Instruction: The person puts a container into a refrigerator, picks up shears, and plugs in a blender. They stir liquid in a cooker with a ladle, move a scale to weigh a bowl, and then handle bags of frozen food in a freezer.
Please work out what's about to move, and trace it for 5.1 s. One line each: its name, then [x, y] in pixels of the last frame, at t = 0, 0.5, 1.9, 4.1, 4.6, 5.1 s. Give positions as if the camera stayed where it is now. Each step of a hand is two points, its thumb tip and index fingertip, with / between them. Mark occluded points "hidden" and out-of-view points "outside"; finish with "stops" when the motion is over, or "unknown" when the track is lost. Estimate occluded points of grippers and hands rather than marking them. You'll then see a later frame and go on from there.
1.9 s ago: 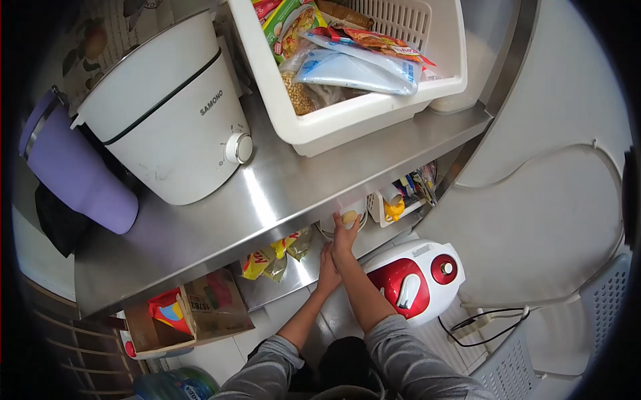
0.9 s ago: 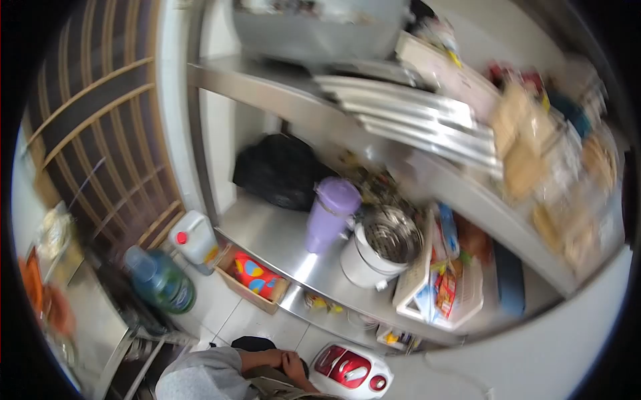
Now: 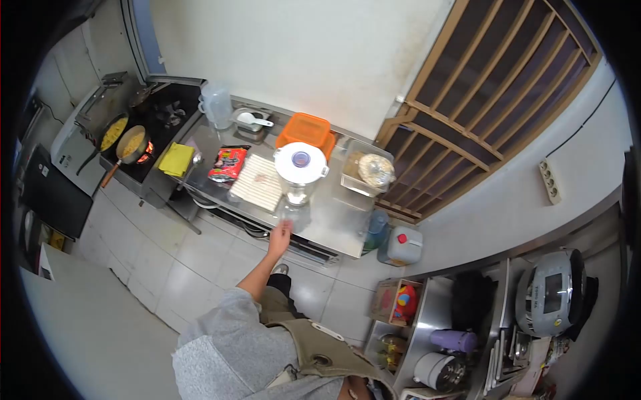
clear blender jar with white and purple lid: [298, 177] [299, 178] [342, 335] hidden hidden hidden
left hand: [290, 227]/[290, 224] [292, 154]/[296, 151] [367, 321]/[374, 332] [260, 270]/[262, 268] [169, 272]/[174, 274] [84, 278]/[87, 278]
right hand: [350, 344]/[348, 345] [310, 293]/[309, 293] [372, 349]/[372, 347] [246, 293]/[246, 290] [164, 257]/[166, 258] [68, 230]/[71, 231]

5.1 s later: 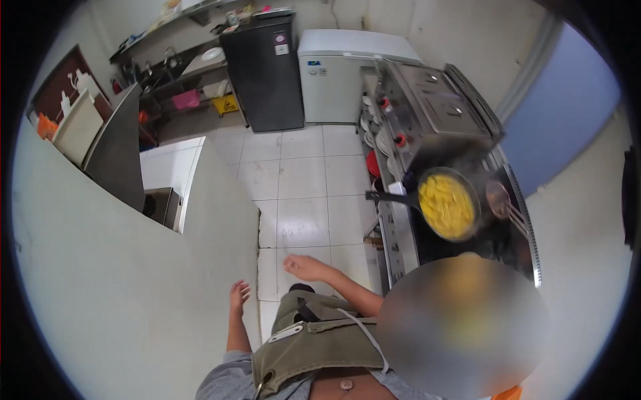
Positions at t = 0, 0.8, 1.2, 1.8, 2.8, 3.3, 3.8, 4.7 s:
left hand: [243, 287]/[245, 284] [253, 148]/[255, 151] [265, 145]/[267, 148] [249, 141]/[251, 146] [257, 142]/[259, 146] [259, 140]/[260, 144] [277, 143]/[278, 147] [261, 128]/[261, 132]
right hand: [287, 268]/[289, 265] [379, 103]/[378, 110] [383, 104]/[386, 108] [385, 114]/[387, 115] [387, 124]/[381, 132] [398, 147]/[399, 152] [400, 156]/[402, 157] [383, 139]/[399, 138]

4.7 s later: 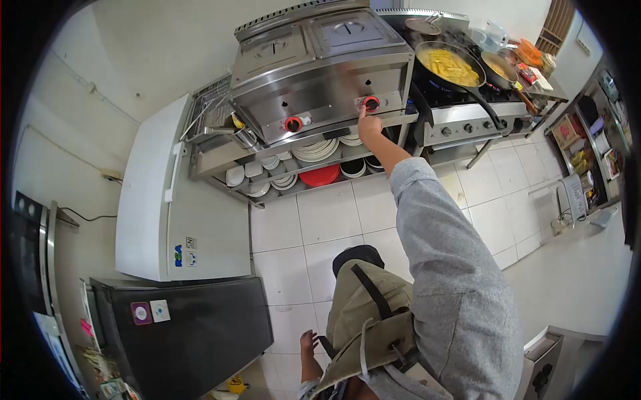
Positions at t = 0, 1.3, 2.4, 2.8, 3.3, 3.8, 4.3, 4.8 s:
steel fryer lid: [349, 32] [353, 17] [187, 36] [205, 55] [210, 63] stops
left hand: [311, 332]/[312, 331] [213, 170]/[219, 170] [205, 132]/[209, 135] [203, 131]/[209, 134] [205, 132]/[211, 136] [204, 132]/[211, 136] [200, 136]/[206, 139] [201, 137]/[206, 139]
right hand: [365, 129]/[367, 107] [359, 14]/[363, 11] [191, 38]/[189, 36] [207, 60]/[205, 57] [211, 68]/[211, 65] [218, 75]/[218, 70] [212, 105]/[209, 105] [199, 76]/[201, 75]

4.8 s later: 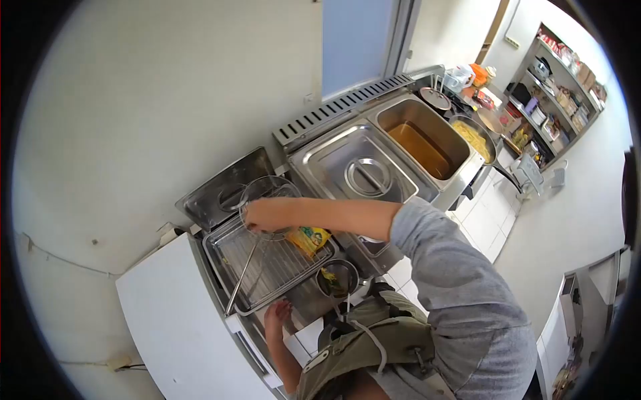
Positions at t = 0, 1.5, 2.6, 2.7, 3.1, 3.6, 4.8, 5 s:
steel fryer lid: [361, 175] [379, 173] [367, 168] [366, 169] [371, 168] stops
steel ladle: hidden [427, 159] [416, 173] [414, 171] [440, 136] [423, 164] [418, 148] [435, 132]
left hand: [271, 303]/[278, 301] [372, 168]/[361, 163] [360, 167]/[351, 163] stops
right hand: [257, 234]/[256, 231] [475, 144]/[467, 145] [467, 186]/[462, 183] [470, 178]/[466, 175] [483, 135]/[476, 135] [469, 145]/[462, 147] [478, 150]/[472, 148] [477, 128]/[471, 129]

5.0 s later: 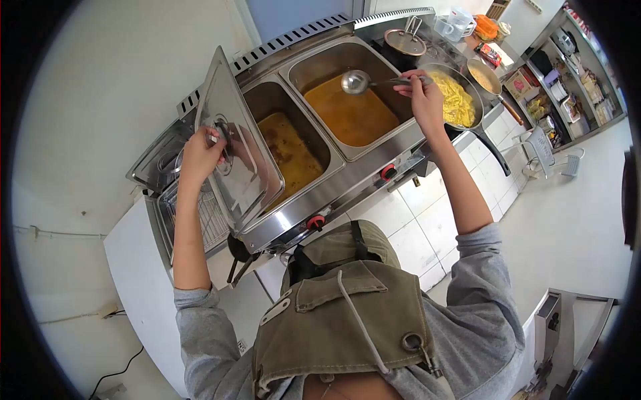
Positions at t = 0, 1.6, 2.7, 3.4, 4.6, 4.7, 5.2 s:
steel ladle: [367, 82] [289, 135] [346, 113] [301, 131] [349, 118] [347, 116] [340, 99]
right hand: [414, 76]/[404, 77] [347, 164]/[339, 160] [407, 88]/[395, 90] [341, 130]/[335, 124] [397, 92]/[389, 93] [399, 89]/[391, 90] [409, 65]/[396, 67]

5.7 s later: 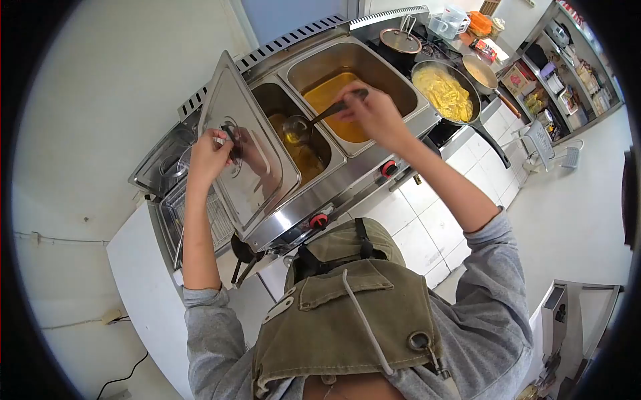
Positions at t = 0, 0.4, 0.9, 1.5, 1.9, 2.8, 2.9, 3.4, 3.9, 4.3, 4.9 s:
steel ladle: [306, 124] [294, 116] [374, 96] [346, 100] [330, 89] [356, 69] [370, 78] [349, 115] [337, 88] [305, 112] [327, 80]
right hand: [352, 97]/[343, 99] [349, 139]/[343, 134] [399, 85]/[393, 86] [406, 75]/[395, 77] [394, 53]/[381, 57] [398, 77]/[392, 74] [403, 79]/[398, 78] [395, 91]/[387, 92] [402, 55]/[392, 58] [363, 69]/[352, 74] [391, 87]/[384, 86]

